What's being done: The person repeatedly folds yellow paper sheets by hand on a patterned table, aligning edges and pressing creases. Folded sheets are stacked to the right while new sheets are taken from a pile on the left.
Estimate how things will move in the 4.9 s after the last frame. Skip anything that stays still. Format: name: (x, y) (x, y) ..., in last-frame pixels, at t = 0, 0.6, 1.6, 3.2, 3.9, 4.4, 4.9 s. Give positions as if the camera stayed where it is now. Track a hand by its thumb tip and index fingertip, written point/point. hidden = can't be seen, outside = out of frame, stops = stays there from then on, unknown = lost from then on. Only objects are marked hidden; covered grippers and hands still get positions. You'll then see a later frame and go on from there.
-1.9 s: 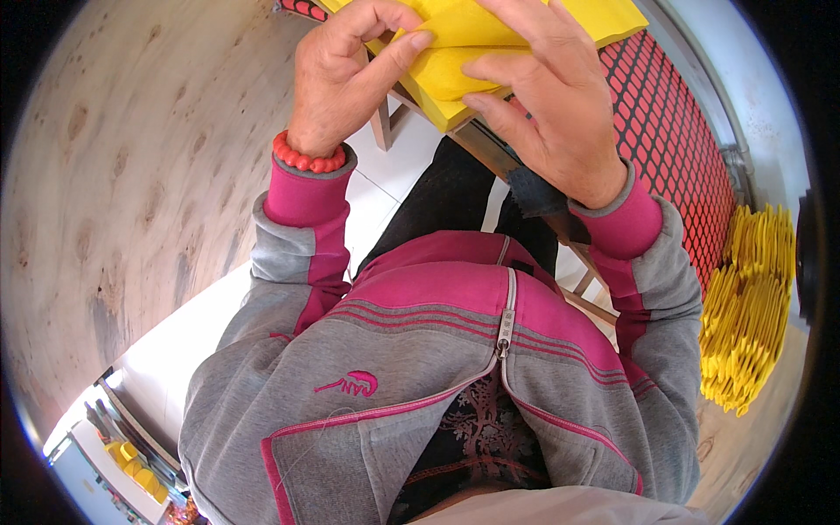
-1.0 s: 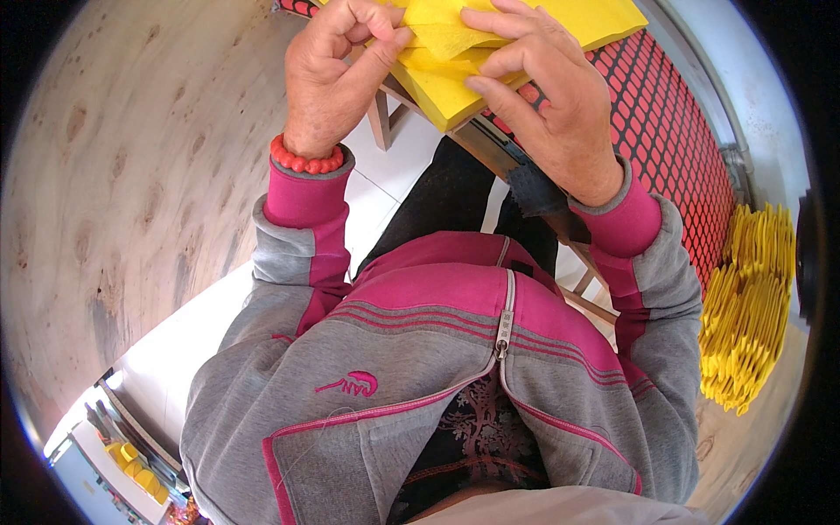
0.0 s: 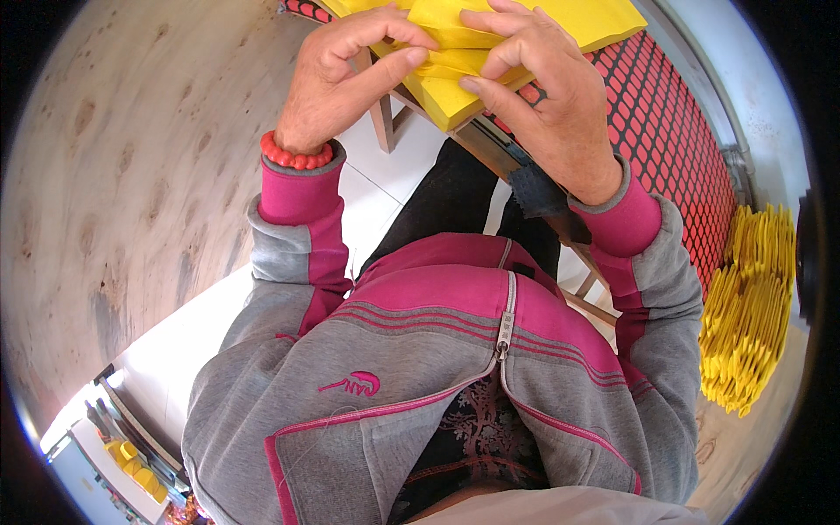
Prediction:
bunch of thin yellow paper sheets: (457, 24) (488, 22) (494, 25) (458, 26) (459, 26) (478, 64) (495, 36)
left hand: (403, 60)/(416, 51) (404, 43)/(403, 32) (403, 34)/(432, 31) (392, 51)/(409, 41) (402, 53)/(416, 47) (418, 58)/(435, 47) (415, 44)/(437, 38)
right hand: (473, 83)/(500, 69) (500, 234)/(509, 224) (514, 210)/(527, 195) (485, 82)/(499, 71) (480, 76)/(485, 63) (509, 218)/(512, 197) (537, 205)/(548, 192)

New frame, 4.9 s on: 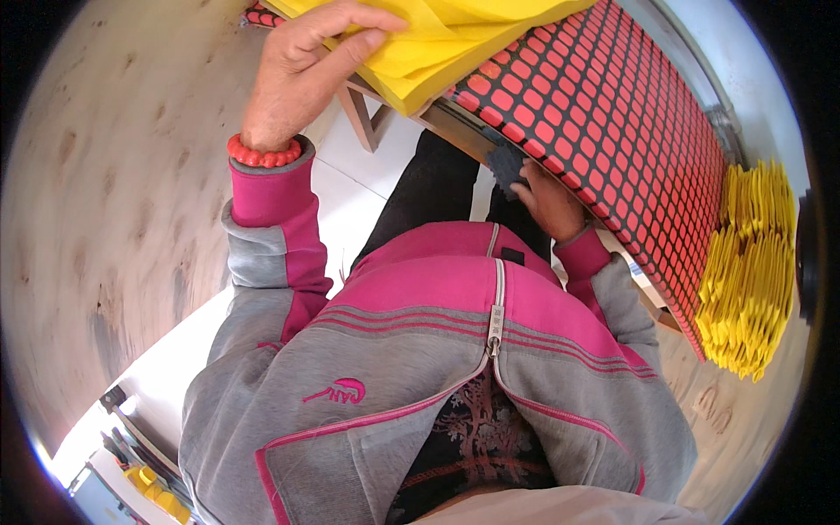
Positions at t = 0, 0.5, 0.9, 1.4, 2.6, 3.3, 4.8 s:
bunch of thin yellow paper sheets: (444, 17) (445, 1) (437, 7) (412, 8) (400, 12) stops
left hand: (365, 37)/(387, 28) (378, 43)/(395, 19) (366, 35)/outside (338, 44)/(358, 31) (358, 55)/(370, 41) (369, 36)/(360, 33) (367, 62)/(374, 46)
right hand: (520, 185)/(529, 171) (511, 212)/(520, 198) (461, 109)/(461, 76) (429, 68)/(436, 51) (430, 62)/(442, 47) (433, 61)/(441, 46) (423, 59)/(439, 45)

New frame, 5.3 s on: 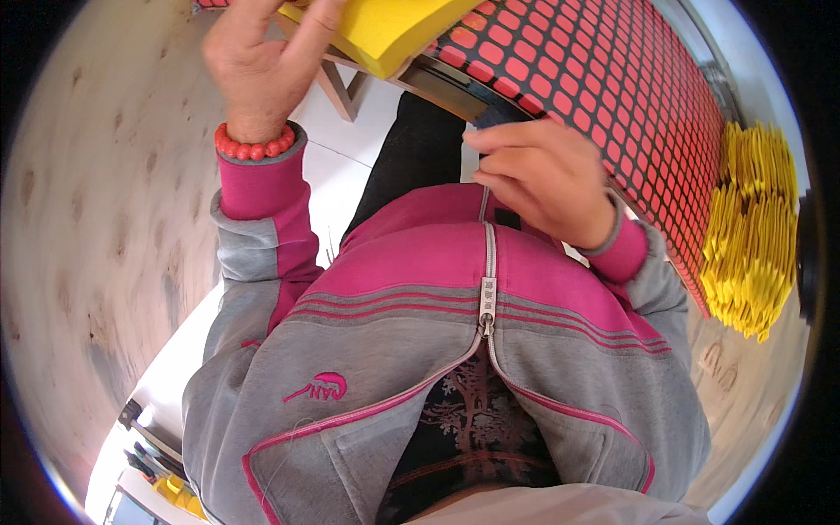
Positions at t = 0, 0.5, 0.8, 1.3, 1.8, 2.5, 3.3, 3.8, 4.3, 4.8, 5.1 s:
bunch of thin yellow paper sheets: (387, 7) outside outside outside outside outside outside stops
left hand: outside outside outside outside (325, 20)/(335, 3) (343, 21)/(338, 14) (335, 12)/(329, 12) (338, 20)/(335, 10) (342, 8)/(329, 12) stops
right hand: (495, 175)/(497, 155) (525, 142)/(526, 132) (512, 173)/(517, 157) (418, 53)/(386, 38) (399, 29)/(397, 17) (394, 23)/(395, 7) (397, 32)/(403, 11) (395, 22)/(403, 6) (404, 28)/outside (396, 29)/(411, 6) (393, 28)/outside

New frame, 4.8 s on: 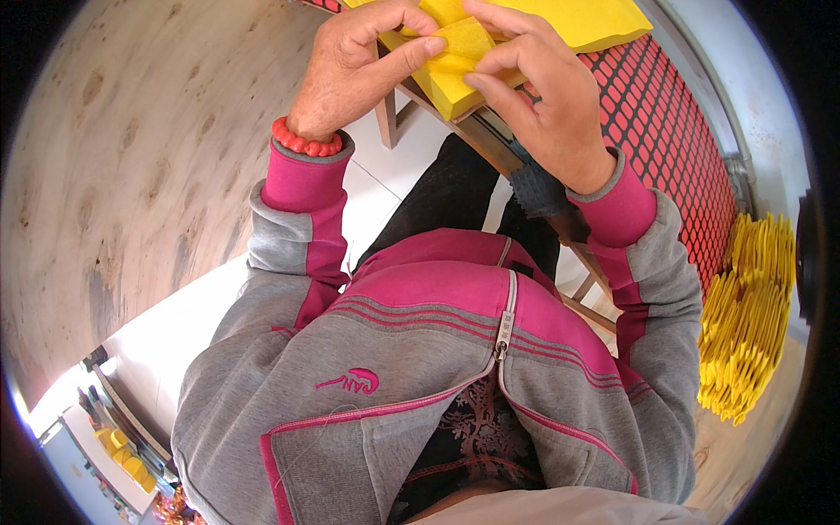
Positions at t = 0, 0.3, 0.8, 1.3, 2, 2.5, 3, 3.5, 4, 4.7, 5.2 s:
bunch of thin yellow paper sheets: (462, 29) (464, 31) (458, 65) (494, 42) (490, 17) (478, 20) stops
left hand: (435, 47)/(424, 49) (432, 46)/(424, 46) (414, 9)/(408, 6) (415, 39)/(432, 40) (423, 32)/(447, 29) (436, 47)/(433, 44) (440, 35)/(429, 38) (436, 35)/(430, 38) (437, 37)/(430, 35) (424, 40)/(432, 39) (433, 44)/(434, 43)
right hand: (476, 81)/(494, 66) (475, 80)/(496, 60) (531, 217)/(533, 205) (544, 214)/(550, 206) (491, 82)/(491, 64) (489, 75)/(507, 55) (493, 72)/(498, 59) (490, 70)/(497, 56) (492, 71)/(510, 55) (489, 70)/(507, 59) (487, 70)/(504, 61)

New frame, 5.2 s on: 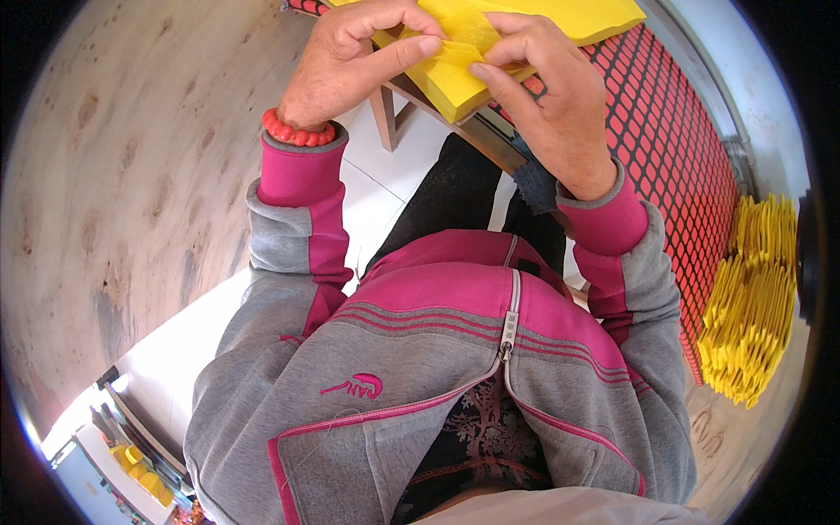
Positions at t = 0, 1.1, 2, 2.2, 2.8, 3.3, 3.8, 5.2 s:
bunch of thin yellow paper sheets: (467, 22) (486, 25) (486, 15) (486, 7) (482, 12) (466, 13) (476, 21) (472, 6)
left hand: (430, 47)/(431, 45) (414, 35)/(416, 32) (410, 18)/(413, 11) (419, 22)/(416, 23) (414, 18)/(414, 5) (424, 47)/(433, 38) (421, 35)/(424, 30) (431, 59)/(422, 36)
right hand: (485, 70)/(502, 60) (531, 210)/(537, 190) (544, 201)/(548, 186) (531, 210)/(540, 192) (491, 92)/(499, 70) (487, 64)/(494, 48) (483, 99)/(481, 79) (476, 60)/(481, 44)

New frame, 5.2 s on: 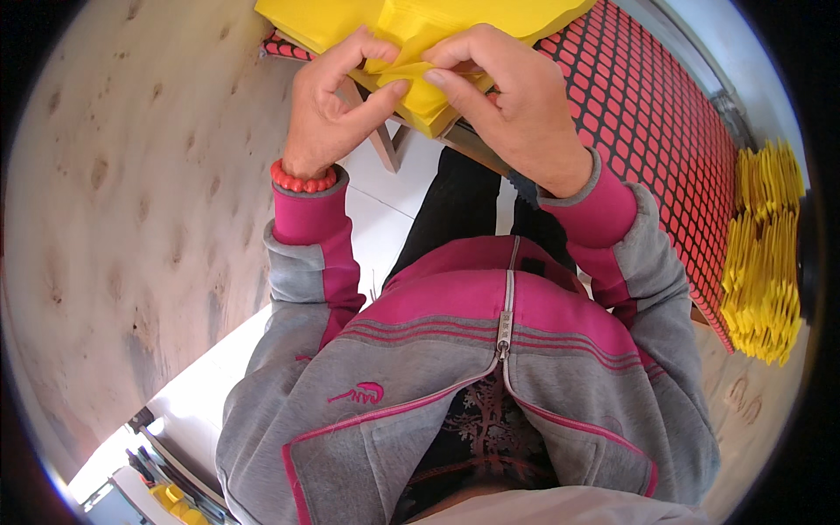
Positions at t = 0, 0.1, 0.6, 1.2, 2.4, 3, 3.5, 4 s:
left hand: (400, 83)/(387, 64) (406, 81)/(393, 62) (376, 69)/(387, 60) (389, 70)/(395, 60) (376, 39)/(386, 39) (373, 40)/(384, 47) (377, 40)/(383, 48) (379, 45)/(387, 50)
right hand: (439, 77)/(441, 61) (437, 77)/(440, 60) (441, 85)/(445, 69) (453, 69)/(467, 52) (431, 53)/(437, 22) (430, 60)/(442, 27) (432, 56)/(444, 23) (434, 48)/(441, 24)

